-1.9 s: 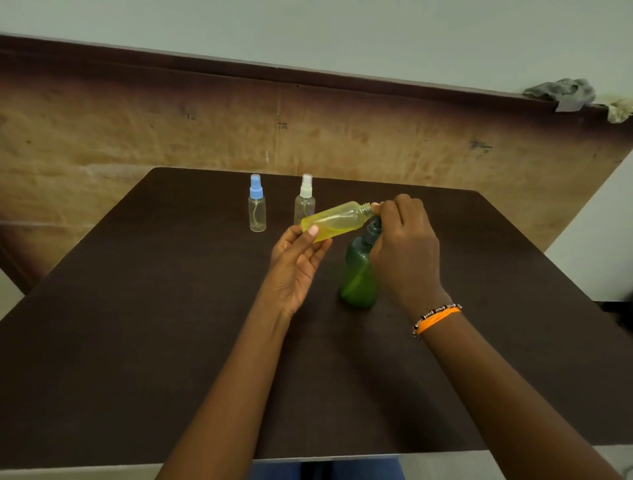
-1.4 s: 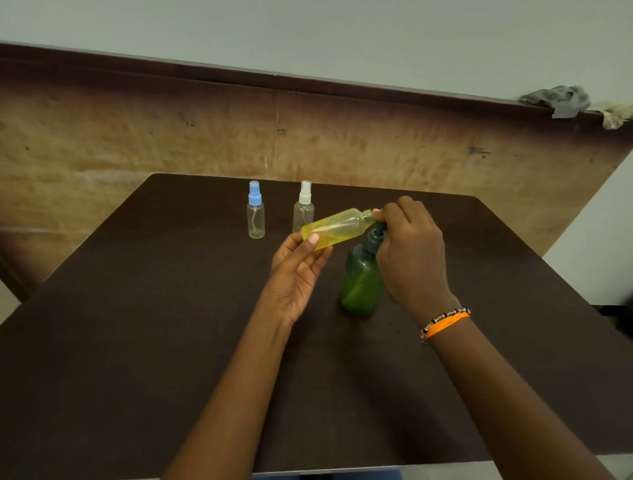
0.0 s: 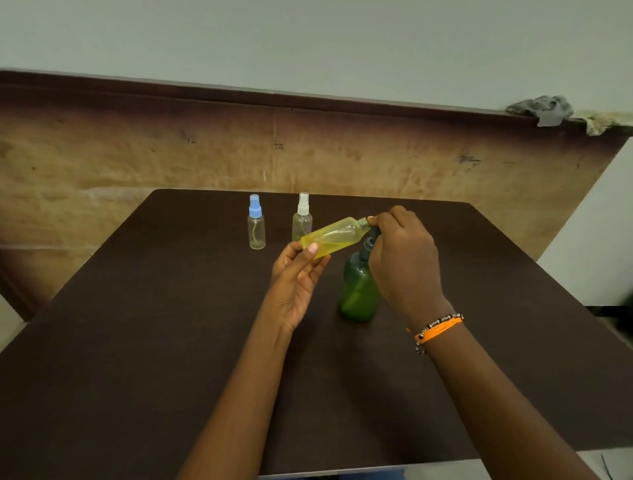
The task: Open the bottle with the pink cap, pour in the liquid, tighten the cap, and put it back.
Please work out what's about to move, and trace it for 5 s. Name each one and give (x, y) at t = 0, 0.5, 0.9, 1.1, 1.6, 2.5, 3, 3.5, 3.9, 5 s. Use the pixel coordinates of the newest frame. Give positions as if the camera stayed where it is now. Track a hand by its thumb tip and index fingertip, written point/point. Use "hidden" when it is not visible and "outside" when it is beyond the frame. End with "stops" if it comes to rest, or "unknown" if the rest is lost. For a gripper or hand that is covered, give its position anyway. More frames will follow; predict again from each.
right hand: (386, 231)/(376, 225) (385, 229)/(375, 224) (379, 234)/(372, 226) (388, 240)/(377, 223) (386, 233)/(377, 227) (378, 238)/(373, 226) stops

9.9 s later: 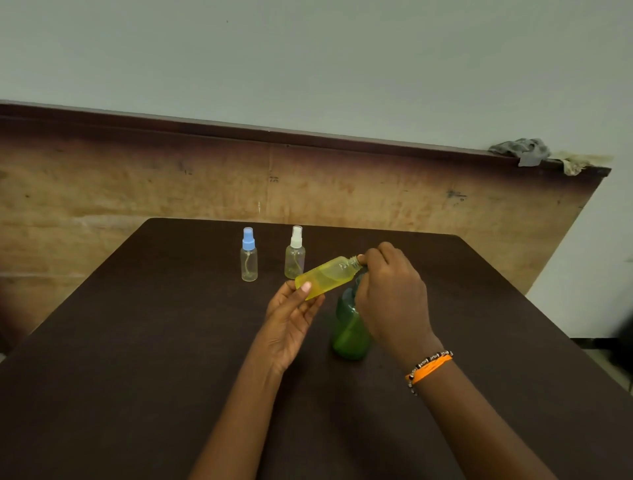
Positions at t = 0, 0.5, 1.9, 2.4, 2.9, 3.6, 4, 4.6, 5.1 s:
right hand: (372, 278)/(366, 270) (374, 268)/(366, 264) (376, 282)/(367, 262) (377, 280)/(367, 258) (380, 284)/(369, 258) (367, 289)/(365, 261) (366, 293)/(367, 266) (366, 271)/(366, 268) (376, 272)/(368, 266)

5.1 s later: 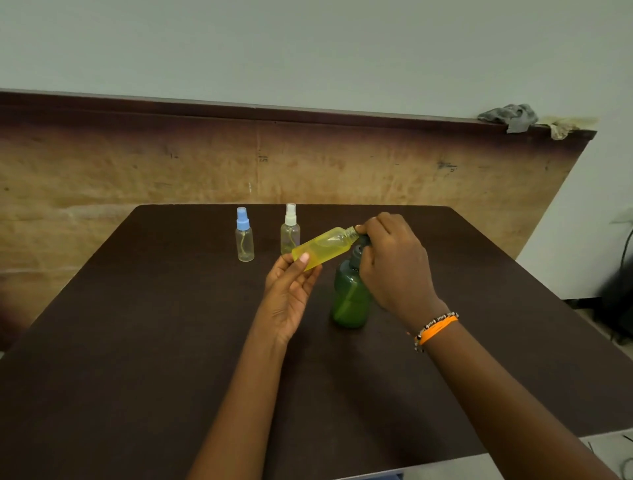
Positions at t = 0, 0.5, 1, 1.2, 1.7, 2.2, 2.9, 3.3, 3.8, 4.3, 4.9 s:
right hand: (372, 241)/(364, 236) (376, 241)/(364, 232) (365, 235)/(358, 234) (373, 238)/(363, 236) (367, 255)/(360, 233) (374, 245)/(363, 236) (374, 236)/(363, 233) stops

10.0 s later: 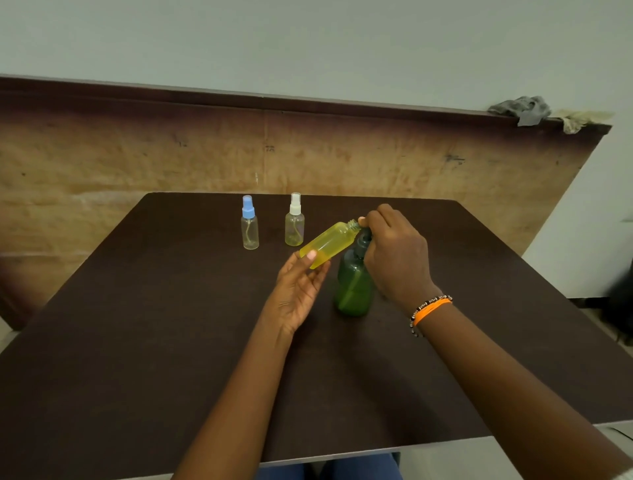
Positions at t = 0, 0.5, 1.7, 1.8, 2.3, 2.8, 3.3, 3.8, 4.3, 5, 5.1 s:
small clear bottle with yellow liquid: (328, 243) (328, 246) (329, 256) (329, 256) (323, 256) (323, 255) (325, 256) (322, 255) (320, 254) stops
pink spray cap with tube: hidden hidden (392, 286) (395, 286) (422, 197) (365, 195) (339, 215) (335, 213) (333, 214) (329, 217) (331, 220)
left hand: (313, 252)/(316, 239) (311, 252)/(316, 244) (314, 267)/(331, 266) (314, 267)/(331, 266) (307, 264)/(325, 264) (307, 265)/(324, 265) (304, 263)/(324, 266) (300, 262)/(323, 265) (312, 269)/(322, 257) (295, 262)/(319, 265) (295, 261)/(319, 265)
right hand: (373, 231)/(367, 229) (376, 227)/(371, 229) (386, 289)/(386, 281) (391, 291)/(392, 284) (416, 199)/(420, 189) (357, 203)/(355, 192) (343, 230)/(325, 217) (342, 226)/(322, 215) (334, 226)/(322, 215) (329, 239)/(314, 225) (333, 238)/(315, 227)

